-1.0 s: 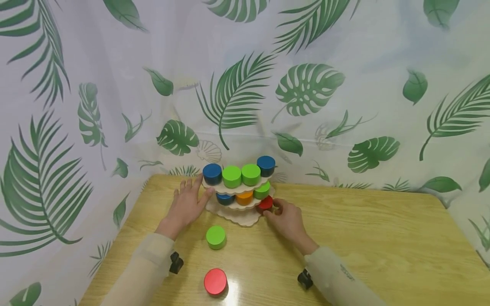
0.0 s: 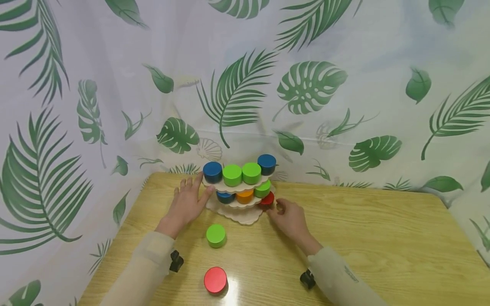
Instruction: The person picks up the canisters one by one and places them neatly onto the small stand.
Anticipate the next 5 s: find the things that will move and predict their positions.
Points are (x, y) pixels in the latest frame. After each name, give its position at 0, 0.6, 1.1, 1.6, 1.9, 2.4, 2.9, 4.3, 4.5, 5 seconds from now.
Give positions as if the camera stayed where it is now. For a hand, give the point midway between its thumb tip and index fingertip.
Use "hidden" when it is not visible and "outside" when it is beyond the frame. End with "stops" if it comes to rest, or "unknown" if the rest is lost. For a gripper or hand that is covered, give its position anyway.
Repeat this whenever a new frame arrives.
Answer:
green round canister: (216, 235) (216, 235) (216, 235) (216, 235) (215, 235) (222, 230) (238, 221) (251, 213) stops
right hand: (277, 202) (253, 220) (236, 224) (229, 226) (227, 227) (231, 223) (244, 217) (262, 210) stops

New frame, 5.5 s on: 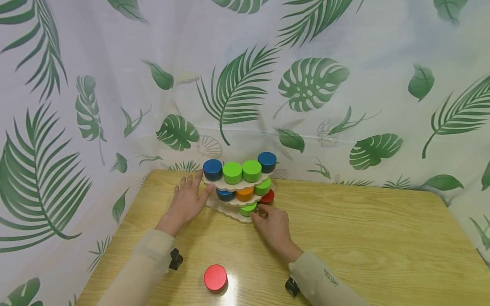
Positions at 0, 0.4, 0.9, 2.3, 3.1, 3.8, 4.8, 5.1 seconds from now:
red round canister: (216, 278) (216, 278) (216, 278) (215, 269) (222, 239) (227, 221) (227, 215) (226, 214)
right hand: (261, 206) (251, 218) (234, 253) (225, 261) (232, 232) (235, 216) (234, 211) (234, 209)

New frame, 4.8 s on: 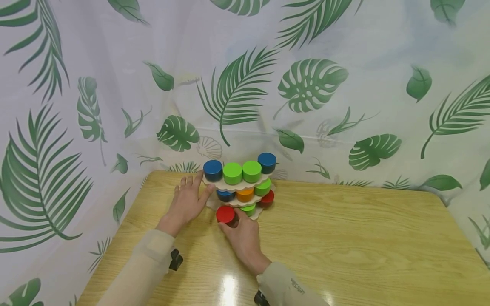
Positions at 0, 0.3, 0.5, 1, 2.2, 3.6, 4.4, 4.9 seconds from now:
red round canister: (227, 216) (226, 215) (226, 214) (226, 213) (224, 209) stops
right hand: (234, 211) (234, 210) (234, 210) (236, 209) (231, 214) (238, 217) (303, 187) (303, 170)

